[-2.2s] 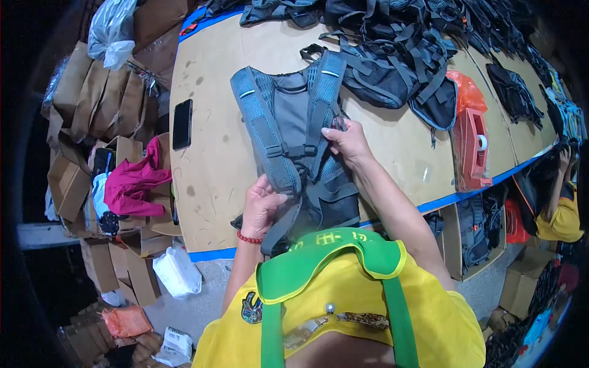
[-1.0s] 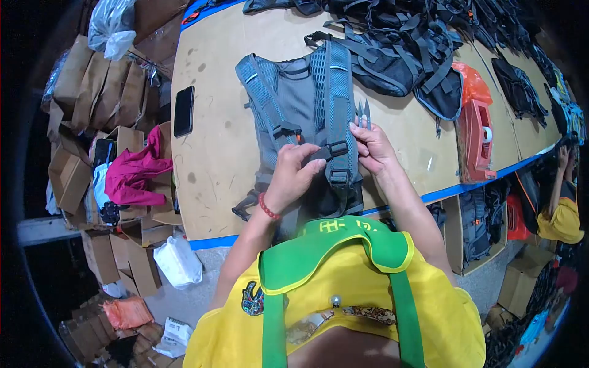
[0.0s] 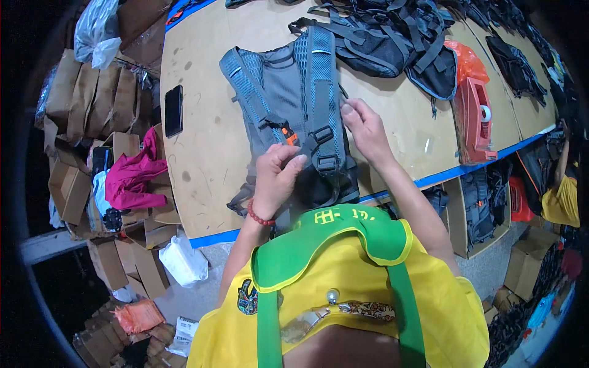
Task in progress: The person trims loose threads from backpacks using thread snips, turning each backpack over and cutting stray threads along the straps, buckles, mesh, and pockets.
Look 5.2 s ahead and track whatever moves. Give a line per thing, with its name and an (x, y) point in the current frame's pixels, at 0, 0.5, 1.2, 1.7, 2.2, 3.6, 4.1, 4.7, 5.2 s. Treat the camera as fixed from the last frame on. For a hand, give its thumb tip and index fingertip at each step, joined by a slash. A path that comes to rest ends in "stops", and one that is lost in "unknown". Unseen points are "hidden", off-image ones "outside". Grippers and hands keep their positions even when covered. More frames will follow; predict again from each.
gray and blue backpack with orange buckle: (293, 127) (291, 128) (291, 130) (287, 128) (287, 134) (287, 155) (290, 149) (293, 140) (288, 143)
small metal thread snips: hidden hidden (341, 158) (361, 146) (327, 176) (391, 209) (387, 215) (361, 220) (359, 200)
left hand: (303, 159)/(301, 156) (302, 158)/(298, 156) (293, 159)/(296, 151) (306, 181)/(294, 138) (259, 196)/(254, 164) (221, 206)/(216, 181) (274, 221)/(277, 184) (302, 208)/(310, 186) (293, 222)/(302, 203)
right hand: (343, 108)/(342, 110) (331, 138)/(335, 139) (330, 163)/(329, 160) (347, 161)/(349, 162) (326, 180)/(317, 169) (380, 207)/(384, 194) (377, 212)/(380, 202) (351, 221)/(356, 201) (344, 200)/(348, 187)

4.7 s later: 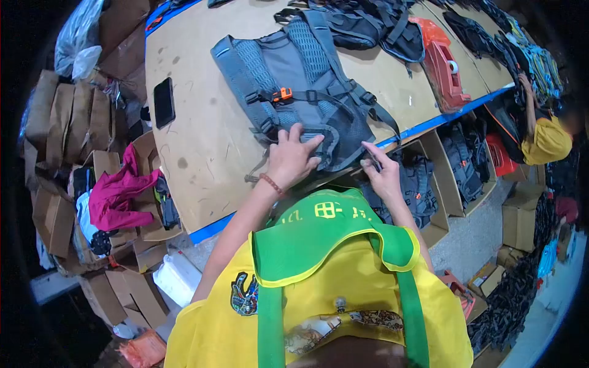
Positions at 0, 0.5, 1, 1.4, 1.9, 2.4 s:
small metal thread snips: (374, 161) (365, 148) stops
left hand: (316, 161)/(319, 139) (307, 179)/(315, 154) (306, 180)/(314, 155) (305, 179)/(314, 153) (109, 205)/(105, 131) (199, 102)/(205, 61)
right hand: (364, 164)/(365, 144) (351, 151)/(351, 140) stops

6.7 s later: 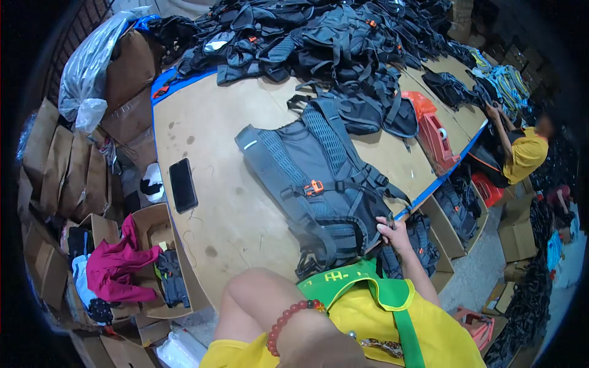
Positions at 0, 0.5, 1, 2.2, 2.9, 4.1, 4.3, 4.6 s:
gray and blue backpack with orange buckle: (320, 187) (320, 190) (322, 189) (322, 190) (325, 188) (339, 183) (338, 188) (327, 189)
small metal thread snips: (390, 221) (390, 222) (390, 221) (391, 221) (391, 220) (399, 208) (383, 220) (371, 224)
right hand: (379, 226)/(376, 220) (379, 226)/(376, 219) (379, 226)/(377, 219) (379, 225)/(378, 219) (379, 225)/(377, 219) (389, 213)/(383, 210) (375, 225)/(365, 214) (366, 230)/(361, 222)

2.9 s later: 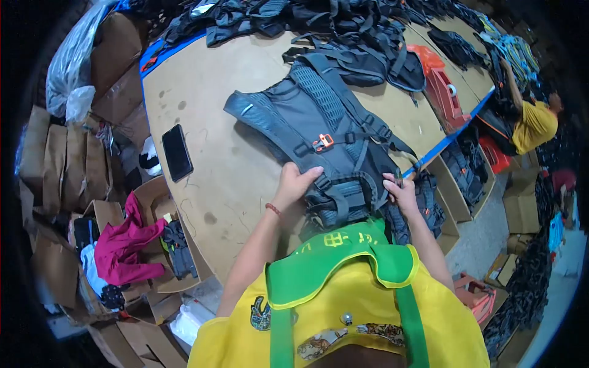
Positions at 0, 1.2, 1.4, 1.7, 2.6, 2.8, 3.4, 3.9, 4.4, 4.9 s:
gray and blue backpack with orange buckle: (327, 143) (341, 137) (340, 141) (328, 143) (331, 146) (333, 146) (326, 141) (329, 146) (336, 145) (342, 147)
small metal thread snips: (399, 178) (407, 166) (391, 178) (377, 182) (374, 181) (335, 207) (312, 189) (362, 159) (416, 162) (409, 157)
left hand: (320, 169)/(319, 167) (288, 104)/(286, 107) (276, 114)/(277, 116) (272, 189)/(273, 186) (363, 232)/(359, 223) (363, 235)/(358, 224) (331, 214)/(319, 202) (329, 209)/(311, 200) (337, 220)/(331, 213) (326, 195)/(316, 180)
right hand: (386, 183)/(384, 177) (397, 170)/(390, 167) (382, 184)/(371, 171) (372, 188)/(366, 180) (374, 186)/(369, 176) (347, 201)/(337, 192) (322, 189)/(316, 184) (360, 160)/(361, 157) (407, 167)/(405, 168) (396, 167)/(397, 163)

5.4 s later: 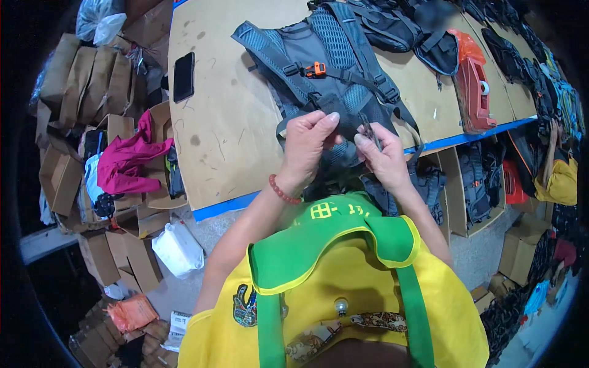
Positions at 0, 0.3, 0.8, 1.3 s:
gray and blue backpack with orange buckle: (324, 92) (330, 88) (334, 78) (337, 79)
small metal thread snips: (369, 132) (364, 124) (362, 114) (388, 100)
left hand: (337, 119)/(339, 129) (340, 119)/(341, 120) (341, 124)/(340, 132) (306, 130)/(309, 134)
right hand: (359, 138)/(360, 134) (360, 132)/(369, 119) (365, 126)/(372, 115) (392, 106)/(392, 103)

